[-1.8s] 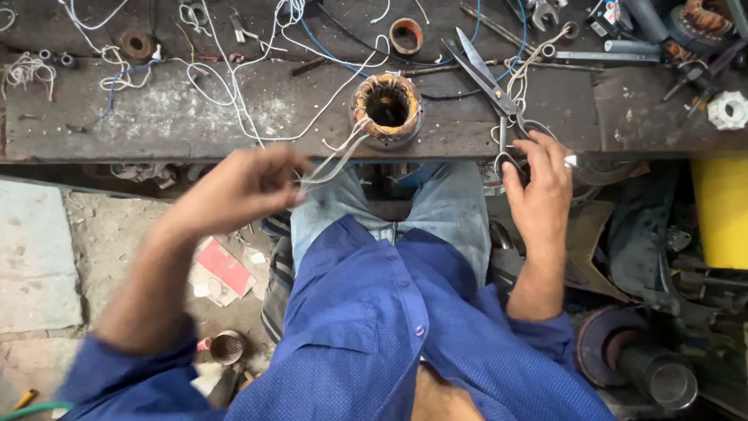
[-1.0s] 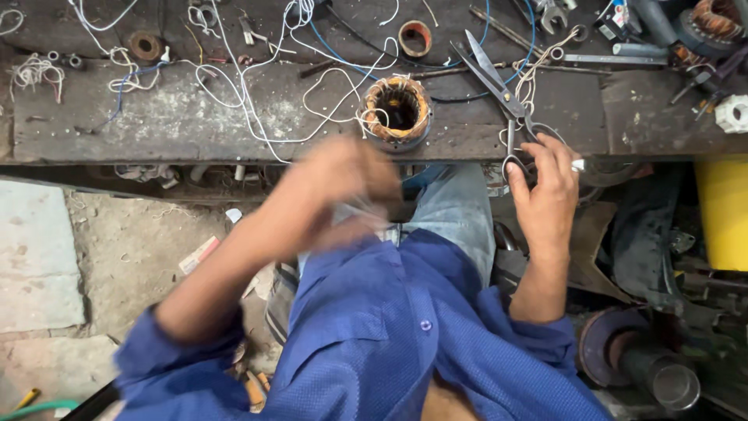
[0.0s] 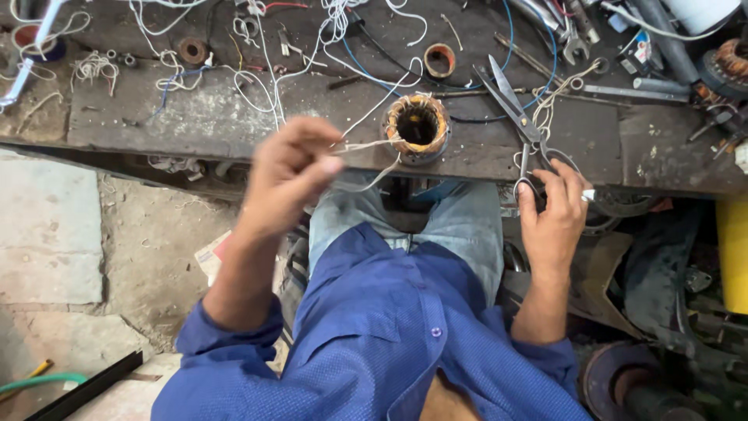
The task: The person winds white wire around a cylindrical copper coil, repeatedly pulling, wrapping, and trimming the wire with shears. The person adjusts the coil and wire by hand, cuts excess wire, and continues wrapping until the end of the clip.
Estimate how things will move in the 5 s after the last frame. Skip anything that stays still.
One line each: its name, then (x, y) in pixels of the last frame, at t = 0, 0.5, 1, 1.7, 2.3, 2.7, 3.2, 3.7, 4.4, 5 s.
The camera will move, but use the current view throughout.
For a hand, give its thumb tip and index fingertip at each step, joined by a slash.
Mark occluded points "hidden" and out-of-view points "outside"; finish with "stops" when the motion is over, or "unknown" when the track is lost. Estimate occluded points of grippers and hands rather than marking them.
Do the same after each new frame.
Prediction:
cylindrical copper coil stator: (417, 127) (417, 127) (431, 138) (442, 142) (438, 137) (439, 141) (436, 142) (437, 144) (442, 139) (442, 139)
white binding wire: (356, 147) (285, 156) (420, 173) stops
left hand: (332, 167)/(332, 148) (215, 128)/(156, 88) (430, 185)/(396, 142) (425, 166)/(418, 120) (423, 174)/(435, 129) (425, 176)/(429, 133) (400, 167)/(361, 92) (416, 162)/(403, 135) (400, 243)/(313, 90) (469, 208)/(465, 173)
right hand: (520, 189)/(537, 173) (520, 192)/(534, 176) (521, 188)/(534, 176) (524, 191)/(544, 175) (460, 193)/(460, 181) (476, 140)/(479, 137) (472, 145)/(473, 141) stops

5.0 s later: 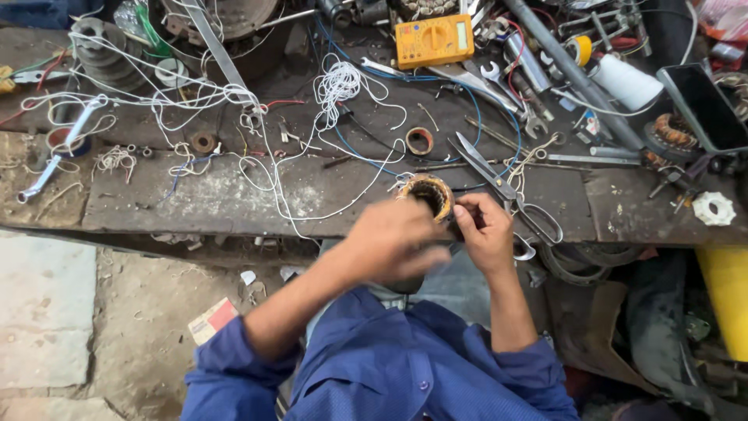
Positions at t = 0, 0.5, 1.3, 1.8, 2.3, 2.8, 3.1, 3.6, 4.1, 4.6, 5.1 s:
cylindrical copper coil stator: (428, 196) (420, 212) (418, 193) stops
white binding wire: (402, 234) (402, 234) (402, 234) (398, 232) (407, 226) (403, 230) (402, 241) (409, 241) (417, 242) (526, 198) (463, 122)
left hand: (448, 262)/(442, 232) (427, 199)/(426, 183) (445, 137)/(414, 129) (436, 141)/(412, 134) (433, 144)/(415, 137) (430, 150)/(415, 143) (432, 149)/(417, 142) (434, 149)/(419, 143) (432, 150)/(417, 144) (428, 149)/(418, 135) (427, 138)/(421, 67)
right hand: (456, 205)/(458, 201) (422, 247)/(458, 197) (413, 235)/(422, 219) (416, 209)/(421, 203) (434, 212)/(435, 209) (424, 209)/(425, 202) (421, 219)/(436, 224) (433, 213)/(442, 214) (433, 229)/(435, 237) (564, 236)/(571, 228) (537, 139)/(545, 137)

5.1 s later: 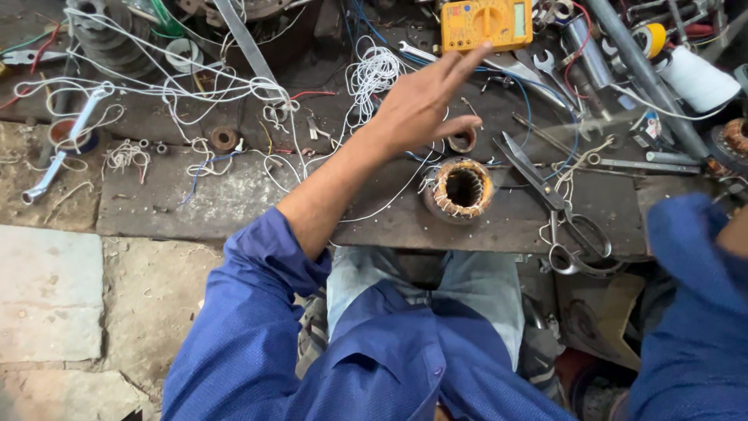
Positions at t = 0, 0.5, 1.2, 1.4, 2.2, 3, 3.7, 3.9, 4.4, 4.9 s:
cylindrical copper coil stator: (459, 191) (459, 191) (440, 204) (447, 212) (449, 199) (445, 193) (438, 208) stops
white binding wire: (561, 131) (442, 139) (445, 193) (448, 200) (438, 117) (437, 114) (439, 192) (439, 192) (439, 192) (448, 209)
left hand: (477, 124)/(484, 38) (450, 82)/(451, 59) (446, 218)/(459, 200) (447, 233)/(461, 218) (447, 211)/(462, 207) (456, 200)/(461, 195) (475, 176)/(443, 159) (474, 170)/(443, 154) (469, 145)/(454, 135) (469, 158)/(457, 148)
right hand: (649, 154)/(659, 151) (543, 40)/(549, 43) unknown

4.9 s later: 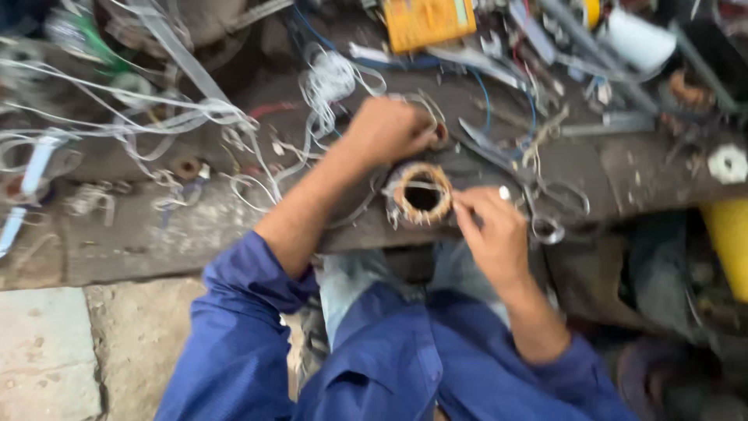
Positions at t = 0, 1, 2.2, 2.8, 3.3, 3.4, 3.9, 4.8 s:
left hand: (436, 134)/(423, 127) (431, 127)/(415, 120) (428, 128)/(415, 120) (433, 128)/(430, 116) (432, 131)/(423, 122) (432, 133)/(423, 123) (428, 131)/(418, 122) (440, 188)/(441, 173)
right hand: (455, 201)/(458, 193) (464, 207)/(470, 202) (459, 201)/(465, 199) (458, 199)/(463, 195) (454, 191)/(458, 190) (453, 188)/(456, 186) (457, 189)/(459, 190) (463, 184)/(459, 192)

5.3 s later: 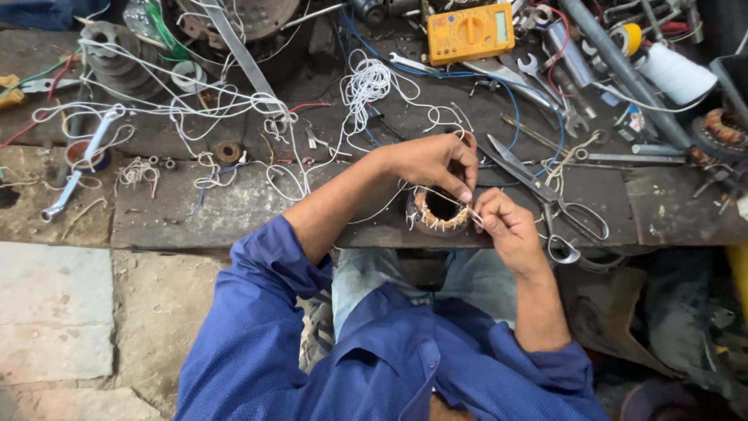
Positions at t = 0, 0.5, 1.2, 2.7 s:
white binding wire: (464, 206) (479, 213) (623, 231) (463, 231)
right hand: (488, 222)/(484, 229) (503, 210)/(496, 207) (692, 240)/(694, 220) (486, 190)/(486, 188)

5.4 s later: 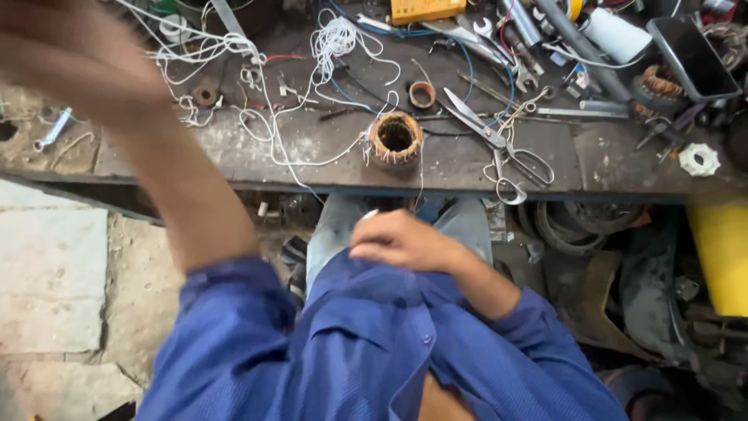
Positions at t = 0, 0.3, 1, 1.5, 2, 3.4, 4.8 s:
cylindrical copper coil stator: (395, 140) (395, 140) (395, 140) (397, 112) (388, 105) (393, 101) (402, 103)
white binding wire: (422, 185) (422, 185) (422, 185) (422, 185) (422, 185) (422, 185) (478, 244)
right hand: (358, 245)/(361, 241) (447, 116)/(448, 131) (429, 119)/(438, 127) (427, 119)/(437, 127) (430, 119)/(437, 127) (607, 65)/(613, 40) (710, 186)/(708, 111)

